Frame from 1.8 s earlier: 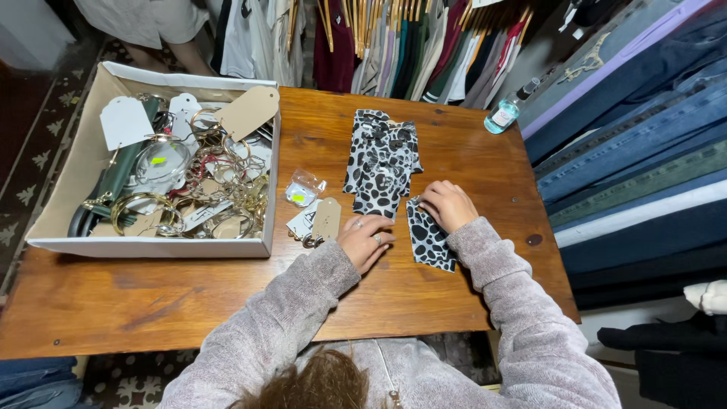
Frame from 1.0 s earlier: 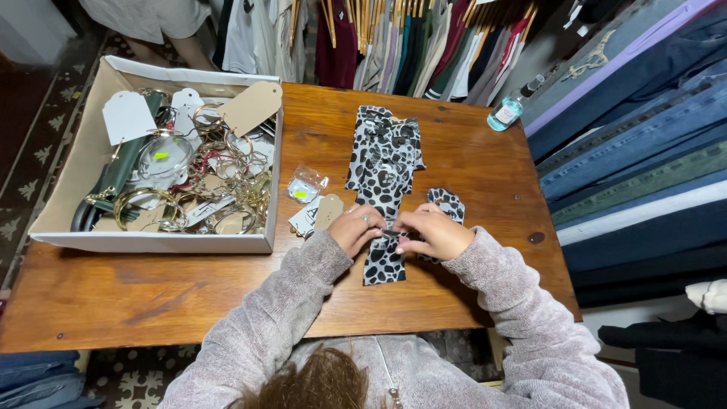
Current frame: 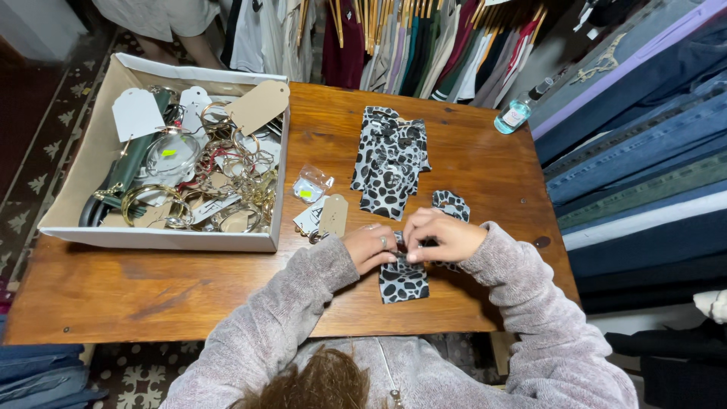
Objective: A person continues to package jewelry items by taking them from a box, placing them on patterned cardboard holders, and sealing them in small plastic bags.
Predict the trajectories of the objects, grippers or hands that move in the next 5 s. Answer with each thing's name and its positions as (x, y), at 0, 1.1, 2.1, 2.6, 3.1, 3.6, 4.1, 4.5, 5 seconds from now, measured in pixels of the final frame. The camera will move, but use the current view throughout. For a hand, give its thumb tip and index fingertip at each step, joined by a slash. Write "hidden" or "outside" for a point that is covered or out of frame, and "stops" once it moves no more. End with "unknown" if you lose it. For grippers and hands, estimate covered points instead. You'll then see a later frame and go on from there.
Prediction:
black-spotted plastic bag: (403, 273) (395, 245) (377, 236) (379, 236) (391, 205) (388, 204) (386, 196) stops
black-spotted plastic bag: (450, 211) (450, 211) (450, 211) (450, 211) (450, 211) (445, 229) (440, 237) (407, 255) (391, 283)
earring card with dark earrings: (333, 217) (400, 187) hidden hidden hidden hidden hidden hidden hidden
left hand: (396, 258)/(395, 254) (392, 242)/(391, 237) (386, 227)/(387, 224) (382, 221)/(378, 216) (378, 218)/(385, 208) (388, 246)/(389, 239) (393, 240)/(401, 233) (401, 248)/(403, 224) (405, 260)/(406, 262)
right hand: (405, 258)/(412, 258) (420, 177)/(415, 173) (396, 245)/(388, 215) (404, 226)/(407, 221) (412, 189)/(416, 176) (447, 219)/(449, 206) (449, 219)/(452, 207) (416, 232)/(417, 230) (389, 220)/(388, 218)

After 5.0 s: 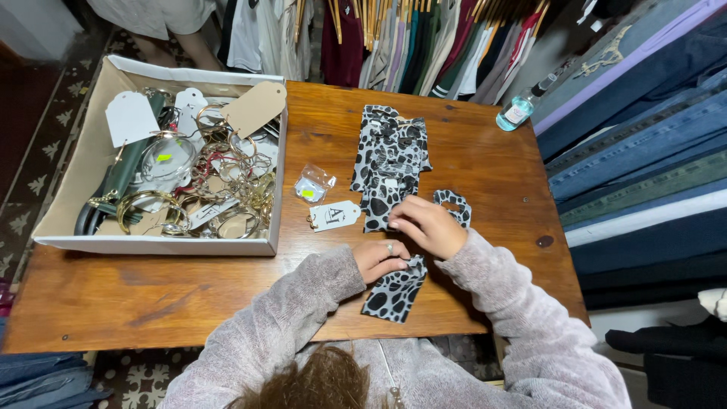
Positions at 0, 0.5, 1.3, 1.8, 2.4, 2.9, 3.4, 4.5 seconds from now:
black-spotted plastic bag: (394, 291) (386, 303) (401, 261) (397, 264) (391, 264) (434, 230) (434, 187) (434, 187)
black-spotted plastic bag: (452, 211) (452, 211) (452, 211) (452, 211) (452, 211) (452, 211) (452, 211) (406, 266)
white printed earring card: (334, 215) (327, 215) (419, 223) (415, 233) hidden hidden hidden hidden
left hand: (407, 260)/(408, 262) (407, 277)/(408, 271) (401, 253)/(404, 250) (401, 254)/(401, 252) (398, 245)/(396, 243) (381, 218)/(386, 208) (388, 229)/(396, 221) (399, 253)/(401, 243)
right hand: (391, 221)/(390, 219) (348, 214)/(329, 199) (434, 210)/(427, 207) (430, 213)/(430, 203) (406, 250)/(406, 203) (453, 198)/(449, 188) (461, 169)/(462, 149) (411, 246)/(411, 239)

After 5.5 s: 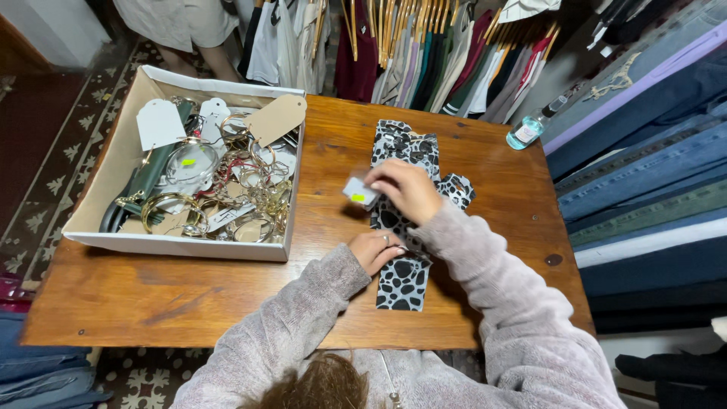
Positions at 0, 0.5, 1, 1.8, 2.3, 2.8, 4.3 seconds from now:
black-spotted plastic bag: (403, 281) (397, 263) (395, 251) (405, 247) (439, 205) (456, 201) (456, 201)
small clear jewelry packet with neon sticker: (360, 191) (418, 231) (407, 234) hidden hidden hidden hidden
left hand: (404, 250)/(405, 247) (392, 238)/(396, 232) (391, 234)/(388, 228) (399, 245)/(393, 240) (396, 234)/(390, 217) (393, 265)/(392, 238) (402, 293)/(372, 249)
right hand: (370, 184)/(368, 184) (438, 233)/(437, 227) (427, 240)/(434, 241) (405, 256)/(408, 231) (450, 190)/(451, 179) (426, 272)/(440, 234) (396, 294)/(424, 253)

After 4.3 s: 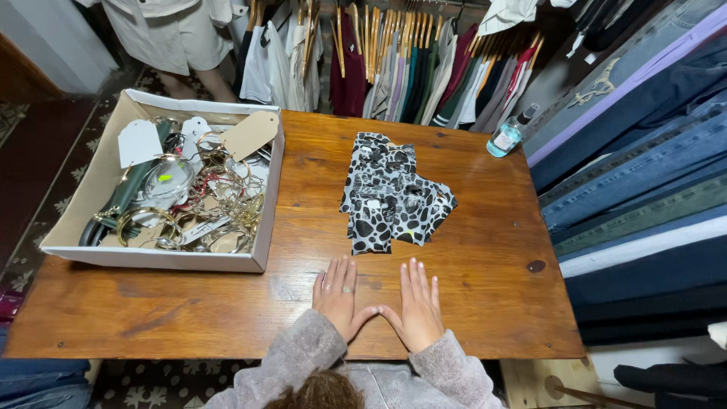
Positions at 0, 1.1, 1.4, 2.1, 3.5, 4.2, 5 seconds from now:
black-spotted plastic bag: (370, 225) (379, 241) (383, 245) (429, 260) (445, 271) stops
black-spotted plastic bag: hidden hidden hidden (370, 212) (395, 223) (390, 259) (387, 270)
left hand: (381, 305)/(352, 262) (382, 227)/(373, 224) (368, 230)/(368, 223) (328, 205)/(328, 197) (371, 213)/(370, 210) (377, 239)/(380, 232) (371, 254)/(368, 250)
right hand: (377, 306)/(404, 264) (381, 261)/(395, 238) (388, 261)/(405, 236) (446, 266)/(451, 259) (407, 265)/(412, 238) (401, 266)/(408, 252) (407, 273)/(413, 259)

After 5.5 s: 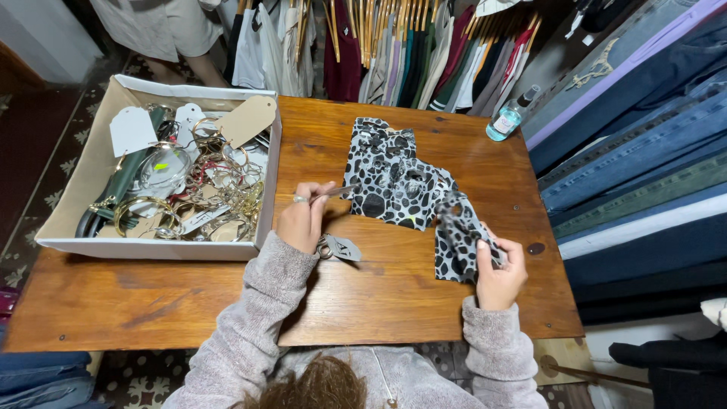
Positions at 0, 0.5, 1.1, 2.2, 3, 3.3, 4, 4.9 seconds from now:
black-spotted plastic bag: (412, 199) (412, 199) (407, 197) (379, 231) (371, 245) (372, 231) (385, 232) (449, 237)
black-spotted plastic bag: (466, 233) (448, 243) (427, 248) (427, 248) (427, 248) (427, 248) (427, 248) hidden
brown earring card with silver earrings: (337, 191) (330, 225) (316, 224) (299, 223) stops
left hand: (326, 196)/(324, 193) (316, 247)/(321, 234) (298, 246)/(314, 238) (380, 228)/(380, 197) (374, 260)/(375, 253) (371, 244)/(367, 252) (383, 254)/(381, 255) (307, 215)/(306, 198)
right hand: (480, 241)/(491, 243) (419, 284)/(438, 263) (405, 214)/(429, 197) (392, 253)/(407, 227) (404, 253)/(399, 246) (406, 256)/(403, 243) (405, 260)/(406, 250) (435, 281)/(443, 271)

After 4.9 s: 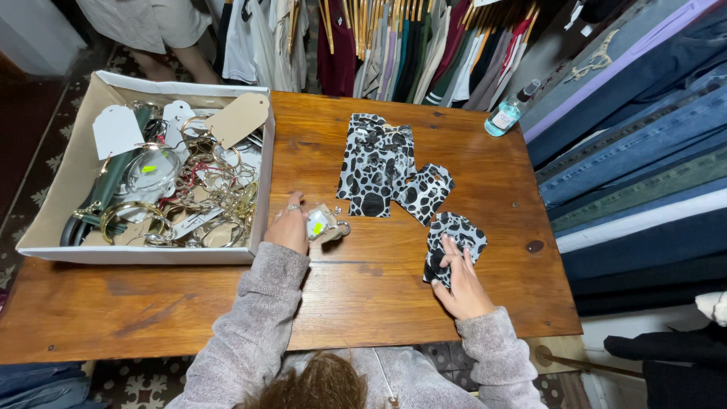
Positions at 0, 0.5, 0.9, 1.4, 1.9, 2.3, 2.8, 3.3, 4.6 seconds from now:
black-spotted plastic bag: (425, 193) (427, 195) (427, 192) (405, 239) (398, 252) (391, 266) (472, 235) (462, 253) (455, 259)
left hand: (303, 216)/(301, 197) (314, 219)/(321, 201) (348, 248)/(358, 240) (380, 242)/(372, 214) (375, 252)/(370, 246) (369, 256)/(366, 252) (294, 208)/(296, 209) (306, 235)/(314, 229) (383, 166)/(379, 164)
right hand: (434, 280)/(442, 270) (415, 216)/(430, 188) (424, 207)/(423, 190) (443, 240)/(436, 218) (420, 249)/(425, 237) (428, 260)/(411, 255) (501, 252)/(494, 222) (425, 252)/(439, 225) (418, 241)/(427, 218)

